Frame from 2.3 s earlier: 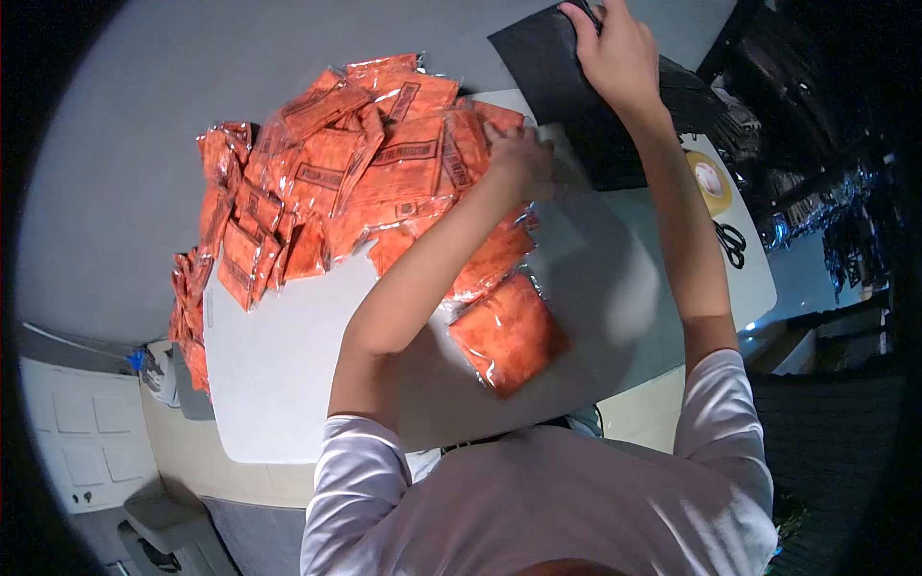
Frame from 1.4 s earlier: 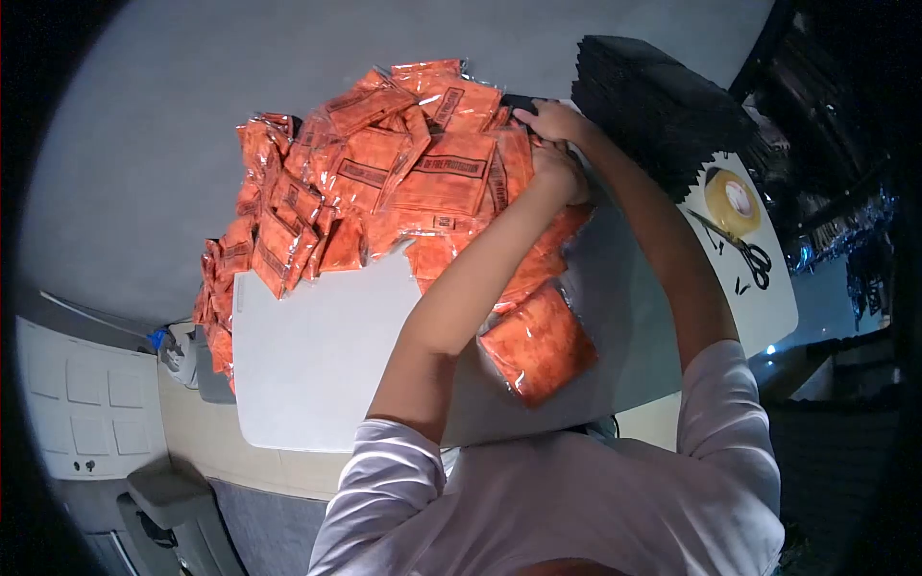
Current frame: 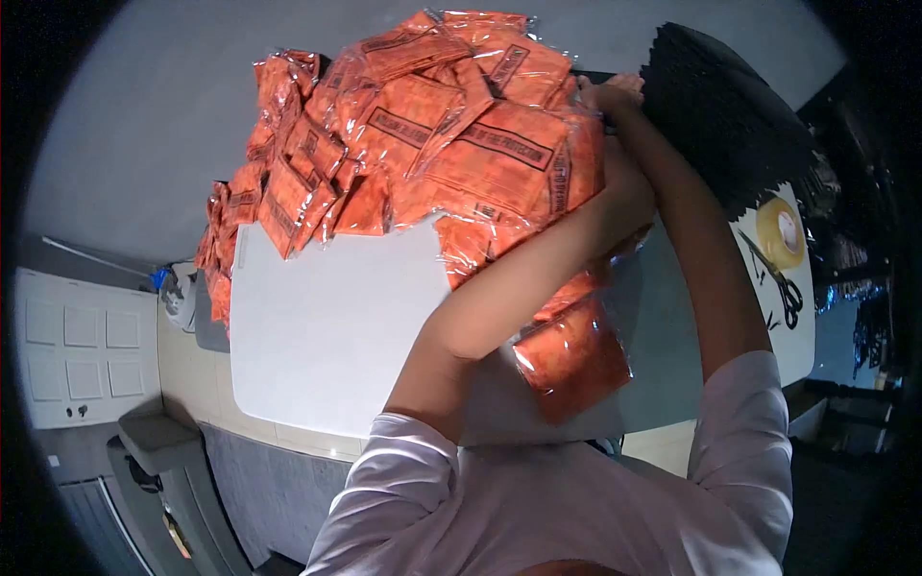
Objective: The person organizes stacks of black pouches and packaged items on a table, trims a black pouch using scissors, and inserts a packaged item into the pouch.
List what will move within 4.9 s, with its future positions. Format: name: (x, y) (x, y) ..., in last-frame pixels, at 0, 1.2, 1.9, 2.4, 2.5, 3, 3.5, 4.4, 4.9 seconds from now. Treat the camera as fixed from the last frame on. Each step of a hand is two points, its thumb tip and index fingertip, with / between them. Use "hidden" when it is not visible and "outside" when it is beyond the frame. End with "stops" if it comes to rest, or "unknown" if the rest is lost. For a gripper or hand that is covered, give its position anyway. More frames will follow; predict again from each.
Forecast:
black pouch: (594, 79) (652, 108) (616, 87) (636, 48) (644, 42) (736, 55) (712, 40) stops
stack of black pouches: (729, 137) (716, 141) (701, 138) (702, 138) (699, 137) (696, 139) (693, 136) (712, 141) (704, 147)
left hand: (640, 183)/(635, 147) (753, 120)/(701, 124) (639, 117)/(632, 117) (645, 61)/(626, 62) (660, 31)/(638, 33) (755, 63)/(739, 46) (785, 56)/(757, 37) (741, 107)/(726, 136) (726, 119)/(701, 139)
right hand: (573, 78)/(623, 71) (810, 144)/(765, 156) (785, 163)/(755, 148) (767, 153)/(743, 148) (767, 154)/(743, 153) (772, 172)/(751, 165) (772, 165)/(751, 153) (772, 138)/(739, 143) (777, 145)/(734, 158)

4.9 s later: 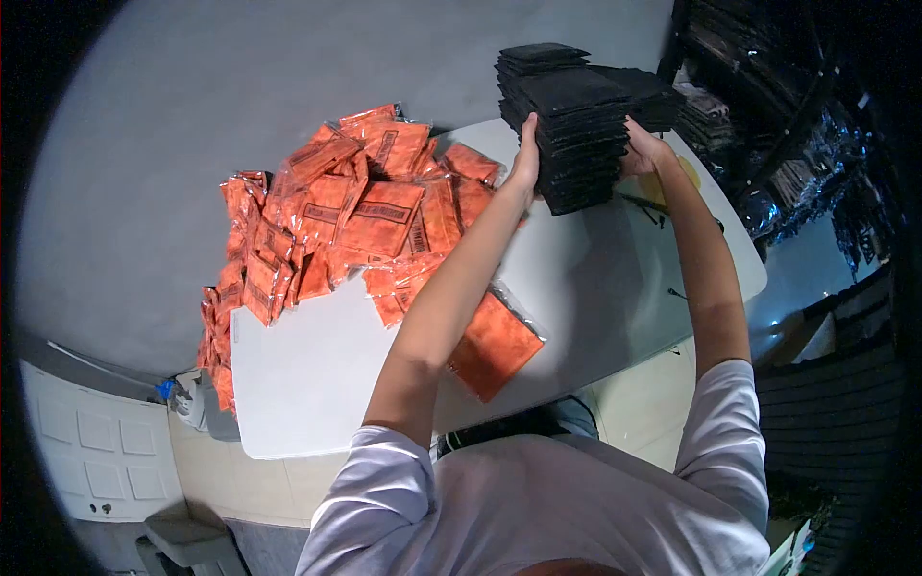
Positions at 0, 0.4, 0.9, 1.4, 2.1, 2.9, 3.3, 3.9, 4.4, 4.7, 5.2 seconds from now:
stack of black pouches: (579, 143) (567, 147) (566, 146) (555, 146) (517, 144) (508, 144) stops
left hand: (533, 111)/(546, 137) (507, 115)/(515, 131) (490, 175)/(486, 163) (520, 223)/(488, 180) (515, 218)/(474, 181) (443, 77)/(478, 104) (467, 93)/(487, 107) (456, 98)/(479, 107) (458, 98)/(481, 107) stops
right hand: (613, 104)/(592, 137) (608, 105)/(584, 137) (604, 104)/(582, 141) (591, 101)/(568, 140) (554, 102)/(537, 137) (540, 101)/(524, 146) (554, 113)/(539, 139) (548, 110)/(543, 122) (583, 174)/(554, 209) (569, 163)/(533, 202) (560, 157)/(557, 203)

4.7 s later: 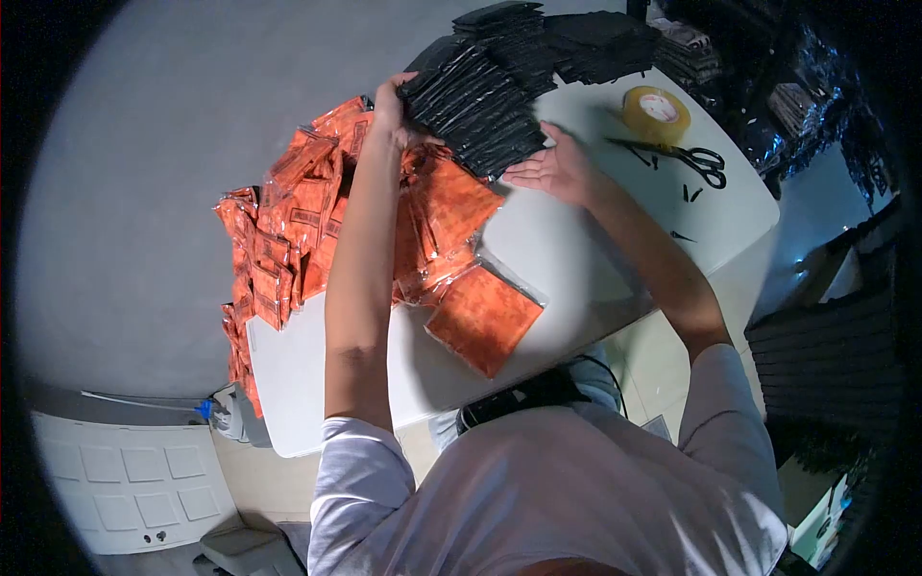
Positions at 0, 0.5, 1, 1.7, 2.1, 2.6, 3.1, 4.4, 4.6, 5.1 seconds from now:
stack of black pouches: (473, 111) (471, 111) (473, 109) (460, 110) (460, 110) (453, 97) (439, 80) (447, 69) stops
left hand: (413, 71)/(439, 74) (413, 70)/(439, 76) (414, 68)/(439, 78) (402, 75)/(430, 82) (406, 72)/(434, 78) (401, 59)/(427, 68) (387, 43)/(410, 48) (391, 73)/(404, 69) (393, 66)/(410, 63) (378, 51)/(404, 49)
right hand: (541, 117)/(514, 163) (529, 112)/(539, 160) (526, 91)/(512, 100) (519, 111)/(527, 117) (495, 179)/(502, 177) (479, 161)/(482, 154) (459, 140)/(458, 136) (450, 115)/(451, 117) (457, 105)/(456, 108) (434, 89)/(442, 87)

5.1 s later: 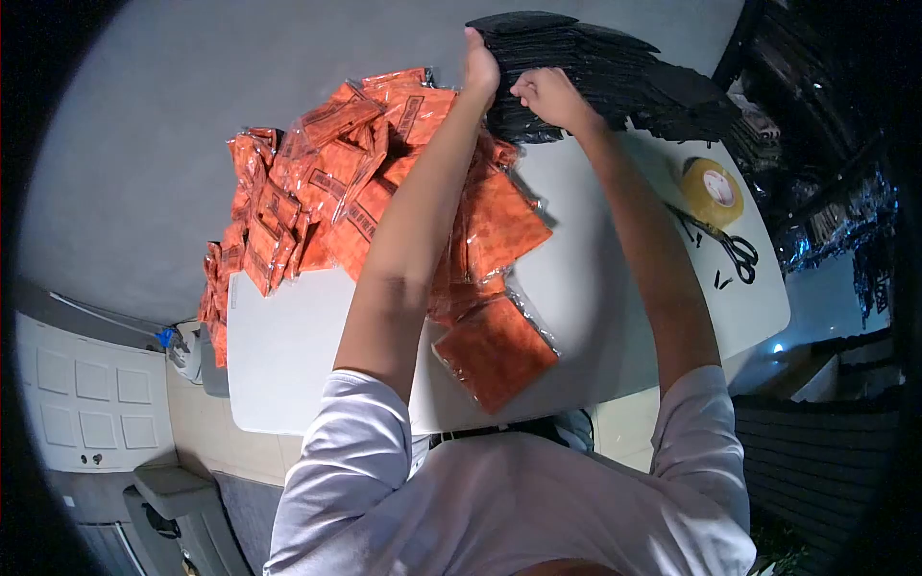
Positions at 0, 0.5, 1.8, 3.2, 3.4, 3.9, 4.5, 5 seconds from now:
orange packet in clear plastic: (496, 353) (496, 353) (496, 353) (496, 353) (496, 353) (496, 353) (489, 344) (520, 291)
bunch of orange packets: hidden hidden hidden hidden hidden (359, 292) (361, 309) (397, 307)
left hand: (464, 28)/(488, 34) (469, 28)/(498, 34) (494, 10)/(516, 29) (482, 61)/(473, 41) (461, 226)/(451, 172) (414, 361)/(381, 256) (380, 330)/(350, 246) (413, 296)/(346, 242)
right hand: (511, 89)/(519, 91) (501, 95)/(510, 91) (516, 20)/(504, 39) (703, 107)/(693, 89) (690, 109)/(685, 97) (684, 99)/(688, 81) (469, 393)/(451, 335) (513, 336)/(517, 239)

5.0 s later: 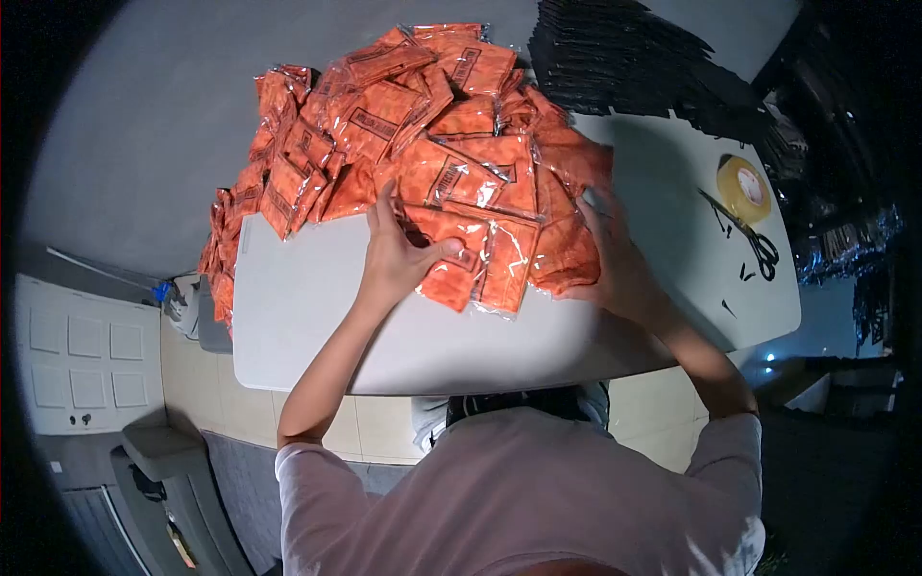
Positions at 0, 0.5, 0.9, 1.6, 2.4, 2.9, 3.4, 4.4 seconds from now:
orange packet in clear plastic: (568, 253) (573, 231) hidden hidden hidden hidden hidden hidden
orange packet in clear plastic: (500, 265) (500, 265) (500, 265) (500, 265) (500, 265) (500, 265) (492, 256) (461, 254)
bunch of orange packets: (444, 255) (467, 263) (460, 246) (440, 246) (404, 131) (389, 42) (389, 54) hidden
bunch of orange packets: hidden hidden hidden hidden (527, 170) (527, 170) (520, 181) (577, 161)
left hand: (459, 246)/(390, 182) (457, 242)/(432, 217) (448, 227)/(419, 202) (431, 222)/(402, 189) (373, 123)/(342, 106) (387, 49)/(357, 53) (487, 239)/(464, 193) (485, 278)/(461, 208)
right hand: (562, 297)/(582, 197) (570, 264)/(567, 175) (557, 233)/(539, 198) (450, 67)/(426, 33) (516, 245)/(514, 198) (510, 248)/(503, 208) (517, 219)/(519, 169) (606, 157)/(600, 120)

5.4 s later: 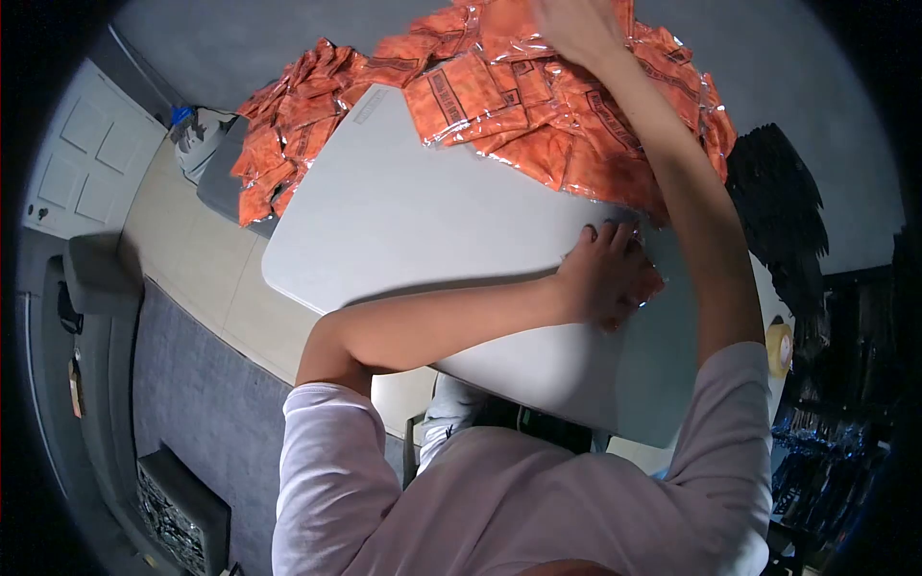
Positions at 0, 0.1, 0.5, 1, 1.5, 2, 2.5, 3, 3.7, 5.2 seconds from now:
orange packet in clear plastic: (625, 281) (623, 282) (616, 277) (616, 277) (616, 277) (616, 277) (616, 277) (616, 277) (616, 277) (554, 248)
bunch of orange packets: (533, 24) (524, 32) (534, 31) (557, 33) hidden hidden hidden hidden hidden hidden
orange packet in clear plastic: (399, 59) (399, 59) (399, 59) (405, 53) (466, 61) (447, 48) (458, 26) (694, 29) (702, 96) (723, 107)
left hand: (617, 310)/(635, 252) (619, 313)/(637, 257) (628, 262)/(630, 236) (394, 53)/(369, 53) (458, 61)/(445, 48) (427, 54)/(418, 26) (428, 19)/outside outside (716, 144)/(723, 108) (592, 311)/(602, 250)
right hand: (533, 7)/outside (496, 29)/outside (510, 54)/(523, 10) (573, 53)/(575, 12) (660, 69)/(674, 49) (576, 82)/(580, 56) (697, 51)/(711, 40) (689, 285)/(701, 258) (683, 303)/(693, 274) (817, 286)/(821, 287)

